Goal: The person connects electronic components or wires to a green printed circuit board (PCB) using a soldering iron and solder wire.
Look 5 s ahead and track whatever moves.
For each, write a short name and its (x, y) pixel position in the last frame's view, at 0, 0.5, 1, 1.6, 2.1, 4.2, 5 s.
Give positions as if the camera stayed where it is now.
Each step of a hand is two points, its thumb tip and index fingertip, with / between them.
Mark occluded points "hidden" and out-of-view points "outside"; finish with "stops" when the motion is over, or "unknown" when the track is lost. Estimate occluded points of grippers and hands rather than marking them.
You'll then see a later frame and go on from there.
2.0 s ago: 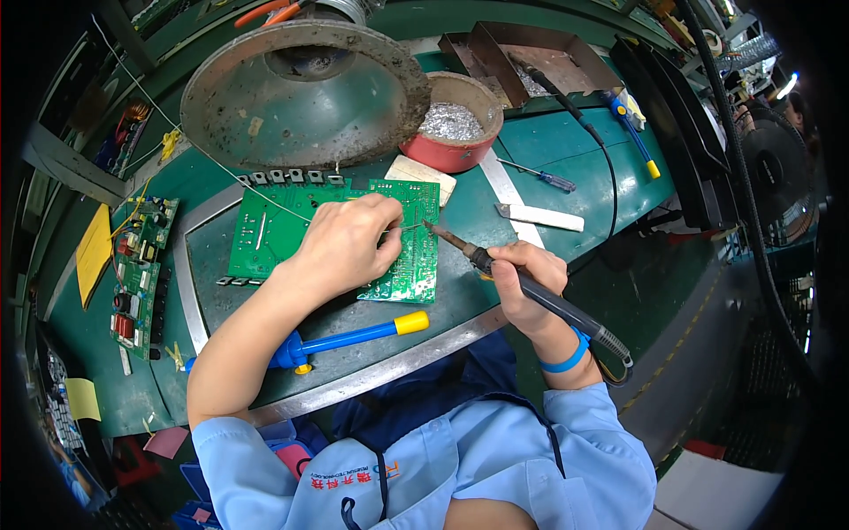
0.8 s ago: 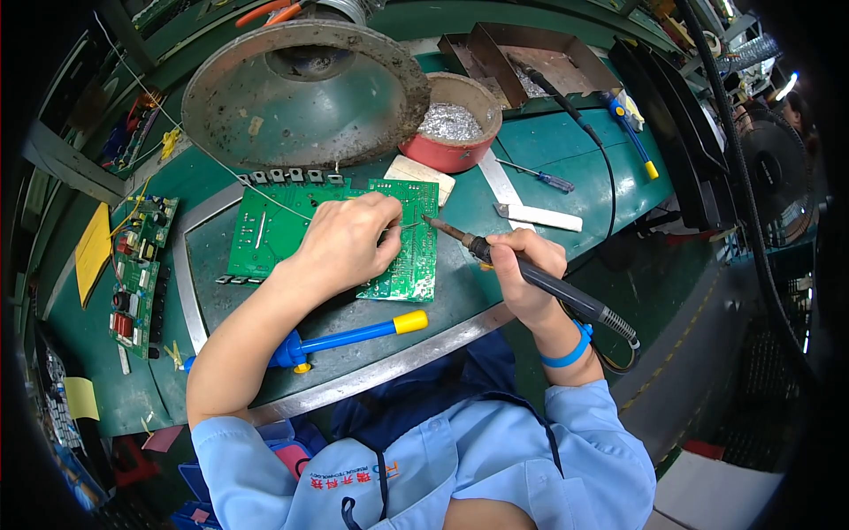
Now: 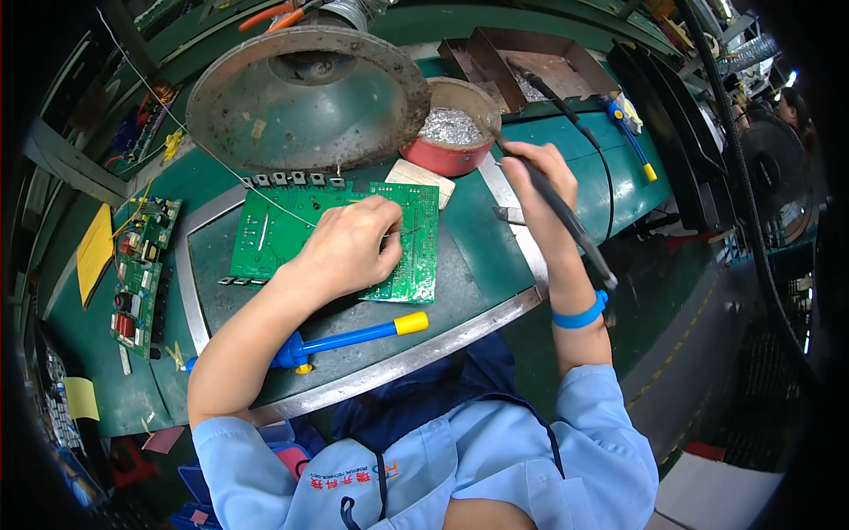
black-handled soldering iron: (547, 192) (542, 262) (535, 266) (532, 270) (529, 273) (531, 266) (544, 261)
right hand: (512, 162)/(515, 149) (503, 241)/(504, 236) (491, 246)/(494, 242) unknown

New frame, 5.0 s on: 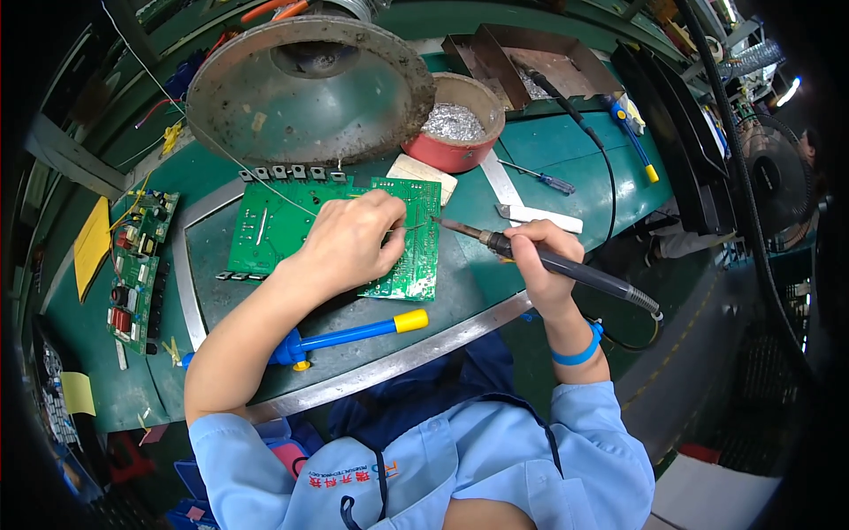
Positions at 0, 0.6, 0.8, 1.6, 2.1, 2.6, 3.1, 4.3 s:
black-handled soldering iron: (548, 260) (537, 260) (553, 241) (577, 268) (550, 307) (541, 312) (528, 337) (545, 318)
long silver solder wire: (231, 159) (229, 160) (222, 161) (223, 197) (218, 208) (218, 208) stops
large blue desoldering pump with yellow cap: (306, 343) (306, 343) (306, 343) (289, 334) (301, 341) stops
left hand: (394, 231)/(390, 223) (396, 231)/(393, 223) (395, 224)/(386, 215) (424, 308)/(419, 300) (394, 280)/(383, 276) (393, 276)/(387, 268) stops
right hand: (512, 238)/(509, 235) (499, 238)/(499, 236) (522, 214)/(520, 209) (555, 248)/(552, 242) (519, 289)/(513, 286) (504, 294)/(504, 285) (486, 323)/(497, 302) (491, 294)/(494, 291)

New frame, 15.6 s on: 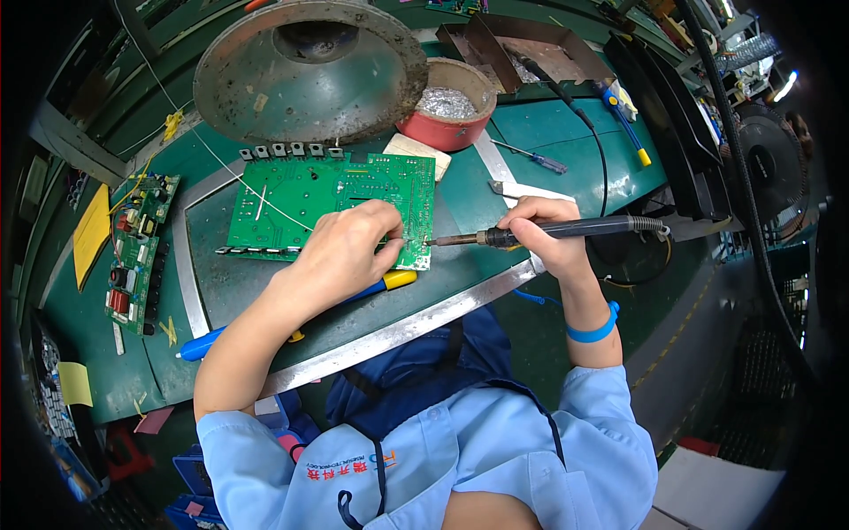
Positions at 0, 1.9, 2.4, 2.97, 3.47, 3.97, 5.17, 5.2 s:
black-handled soldering iron: (547, 231) (545, 266) (547, 265) (561, 173) (552, 250) (549, 250) stops
right hand: (511, 224)/(503, 228) (511, 248)/(501, 249) (516, 246)/(506, 246) (523, 144)/(523, 129) (527, 231)/(513, 235) (522, 232)/(509, 238) stops

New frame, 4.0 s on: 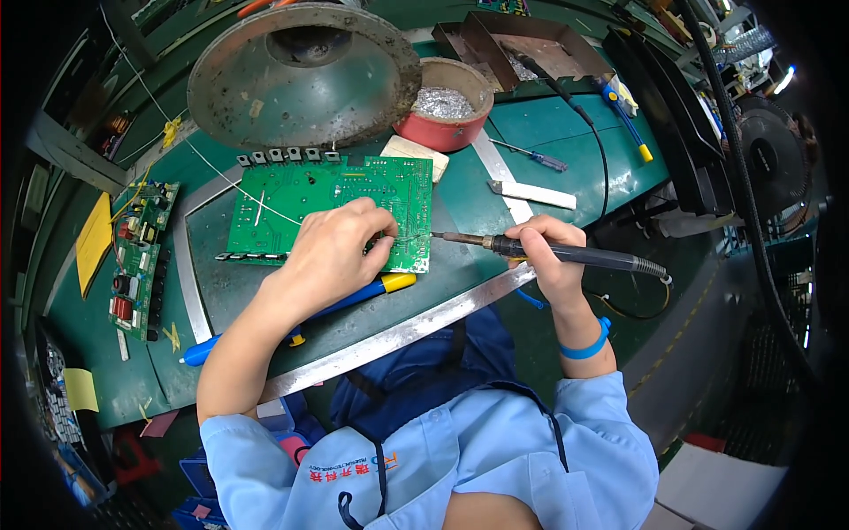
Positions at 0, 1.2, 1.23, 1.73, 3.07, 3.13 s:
long silver solder wire: (219, 174) (220, 171) (220, 171) (218, 171) (201, 204) (200, 206)

